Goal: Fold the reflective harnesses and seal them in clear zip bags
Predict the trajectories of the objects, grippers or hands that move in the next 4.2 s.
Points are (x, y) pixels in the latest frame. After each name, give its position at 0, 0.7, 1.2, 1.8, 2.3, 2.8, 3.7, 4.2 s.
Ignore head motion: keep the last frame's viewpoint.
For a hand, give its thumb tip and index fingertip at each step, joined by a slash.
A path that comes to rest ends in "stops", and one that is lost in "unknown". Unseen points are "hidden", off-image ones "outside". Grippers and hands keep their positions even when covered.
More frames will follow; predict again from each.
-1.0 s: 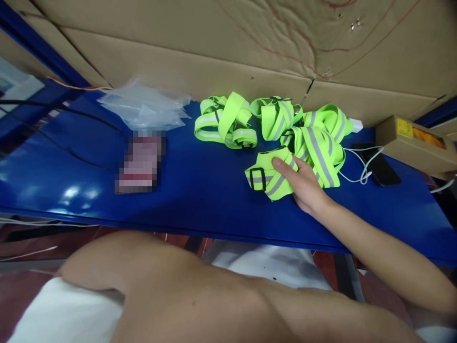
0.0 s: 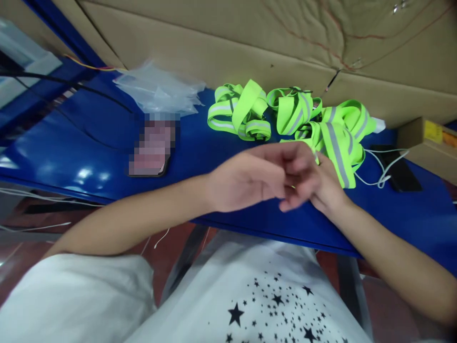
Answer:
neon green reflective harness: (290, 165) (298, 158) (300, 157) (332, 151) (337, 151) (320, 160) (318, 202) (304, 191)
clear zip bag: hidden hidden (211, 53) (262, 193) (254, 182) (243, 167) (256, 182) (259, 175)
left hand: (297, 197)/(292, 170) (260, 98)/(255, 98) (214, 48)/(206, 50) (246, 210)/(276, 183) (269, 230)/(305, 175) (276, 199)/(288, 145) (309, 172)/(325, 167) unknown

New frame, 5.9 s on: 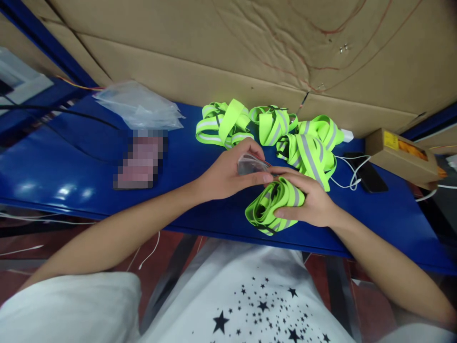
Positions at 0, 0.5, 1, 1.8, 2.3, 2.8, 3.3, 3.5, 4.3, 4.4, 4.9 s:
neon green reflective harness: (274, 205) (276, 220) (295, 180) (278, 187) (274, 195) (271, 194) (268, 194) (264, 202) (286, 190) (284, 189) (285, 198)
clear zip bag: (246, 170) (242, 183) (231, 169) (229, 175) (230, 182) (231, 180) (228, 177) (228, 178) (237, 189) (238, 189) (240, 200)
left hand: (272, 180)/(265, 163) (251, 225)/(285, 170) (266, 205)/(283, 155) (267, 214)/(281, 157) (269, 222)/(280, 159) (269, 216)/(278, 157) (264, 216)/(278, 165) (259, 218)/(277, 170) (283, 197)/(284, 168) (278, 203)/(287, 168) (286, 202)/(294, 176)
right hand: (272, 218)/(266, 188) (276, 235)/(262, 204) (293, 180)/(286, 164) (274, 177)/(279, 164) (270, 181)/(269, 178) (270, 225)/(262, 172) (265, 219)/(259, 180) (261, 229)/(249, 195) (284, 187)/(281, 171) (283, 186)/(280, 170) (283, 192)/(276, 173)

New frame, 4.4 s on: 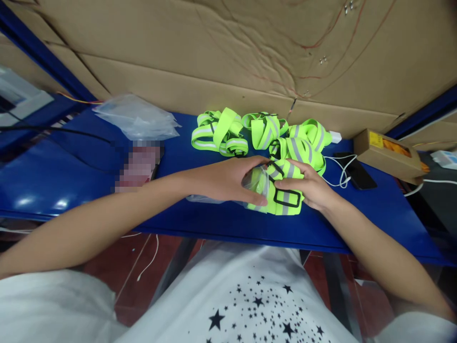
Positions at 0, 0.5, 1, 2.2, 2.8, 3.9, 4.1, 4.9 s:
neon green reflective harness: (276, 189) (276, 197) (276, 201) (259, 194) (252, 207) (248, 197) (249, 202) (233, 222)
clear zip bag: (232, 191) (235, 201) (241, 203) (230, 203) (230, 213) (239, 201) (238, 205) (230, 222)
left hand: (270, 202)/(278, 169) (277, 201)/(286, 177) (284, 195)/(285, 180) (267, 196)/(273, 170) (265, 213)/(274, 188) (274, 196)/(275, 169) (274, 204)/(278, 172) (264, 216)/(273, 175)
right hand: (274, 186)/(271, 172) (274, 192)/(267, 174) (273, 191)/(265, 182) (268, 197)/(261, 171) (262, 201)/(254, 187) (270, 193)/(258, 174) (275, 203)/(257, 178) (261, 215)/(260, 217)

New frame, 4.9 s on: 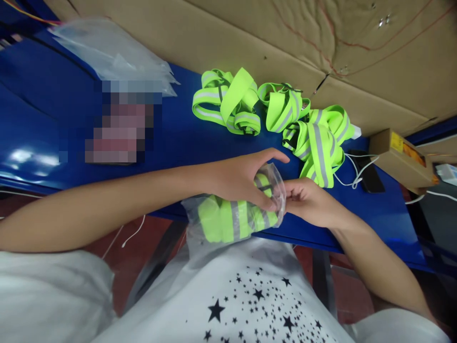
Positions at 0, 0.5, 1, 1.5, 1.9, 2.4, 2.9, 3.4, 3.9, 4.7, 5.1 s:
neon green reflective harness: (237, 212) (245, 191) (252, 202) (264, 196) (267, 191) (265, 192) (264, 197) (265, 205) (264, 209) (265, 215) (264, 220)
clear zip bag: (234, 212) (243, 189) (254, 197) (264, 191) (268, 185) (265, 188) (263, 193) (263, 201) (263, 205) (263, 211) (261, 216)
left hand: (276, 211)/(289, 164) (279, 178)/(286, 132) (287, 161)/(282, 168) (289, 157)/(282, 156) (293, 141)/(284, 156) (286, 144)/(281, 153) (291, 150)/(287, 163) (295, 179)/(289, 171) (290, 186)/(291, 177) (289, 190)/(291, 184) (289, 195)/(290, 192)
right hand: (272, 209)/(269, 210) (280, 195)/(273, 181) (302, 171)/(297, 187) (305, 163)/(300, 175) (312, 164)/(312, 168) (307, 165)/(306, 171) (301, 170)/(304, 175) (297, 175)/(300, 179) (295, 179)/(298, 181) (292, 182)/(294, 183) (288, 186)/(291, 187)

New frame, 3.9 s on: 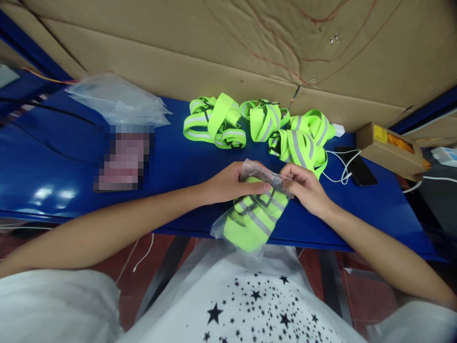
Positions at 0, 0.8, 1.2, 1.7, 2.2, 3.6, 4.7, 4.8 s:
neon green reflective harness: (254, 214) (255, 220) (255, 224) (255, 224) (255, 225) (258, 228) (259, 233) (259, 233)
clear zip bag: (253, 211) (253, 216) (252, 221) (253, 220) (253, 221) (255, 226) (257, 232) (257, 232)
left hand: (272, 190)/(275, 181) (273, 194)/(276, 188) (274, 198)/(277, 195) (269, 178)/(267, 181) (268, 179)/(267, 184) (267, 181)/(263, 185) (271, 186)/(266, 190) (270, 187)/(265, 192)
right hand: (280, 183)/(283, 184) (277, 186)/(280, 187) (275, 190)/(278, 190) (275, 190)/(278, 191) (274, 190)/(276, 192) (275, 190)/(278, 191) (269, 190)/(273, 190) (269, 190)/(272, 190)

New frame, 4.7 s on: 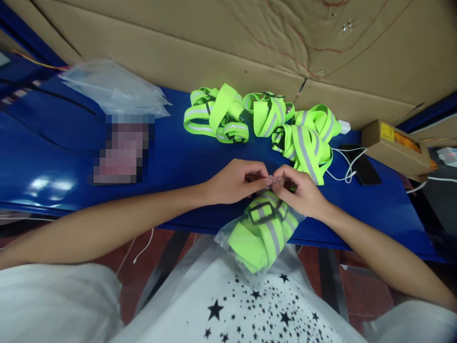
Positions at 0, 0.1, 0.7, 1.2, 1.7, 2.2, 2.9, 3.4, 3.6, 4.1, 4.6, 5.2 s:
neon green reflective harness: (262, 232) (262, 232) (271, 211) (145, 14) (161, 88) (152, 87) stops
clear zip bag: (260, 230) (260, 230) (271, 209) outside (157, 84) (147, 80) stops
neon green reflective harness: (216, 114) (216, 114) (216, 114) (216, 114) (216, 114) (220, 118) (242, 148) (243, 165) (239, 163) (242, 159) (226, 137) (231, 133)
left hand: (274, 183)/(268, 187) (273, 184)/(268, 189) (273, 207)/(282, 167) (171, 69)/(145, 7) (180, 95)/(170, 70) (241, 147)/(241, 126) (231, 123)/(244, 140) (233, 195)/(265, 153) (237, 149)/(248, 132) (226, 110)/(226, 105) (201, 92)/(205, 89) (245, 182)/(250, 178)
right hand: (272, 186)/(275, 187) (271, 187)/(275, 187) (296, 165)/(294, 165) (285, 175)/(283, 166) (276, 192)/(268, 188) (266, 197)/(259, 198) (257, 181)/(270, 163) (276, 175)/(256, 173) (268, 181)/(256, 185) (254, 188)/(250, 184) (257, 177)/(253, 162) (264, 167)/(257, 156)

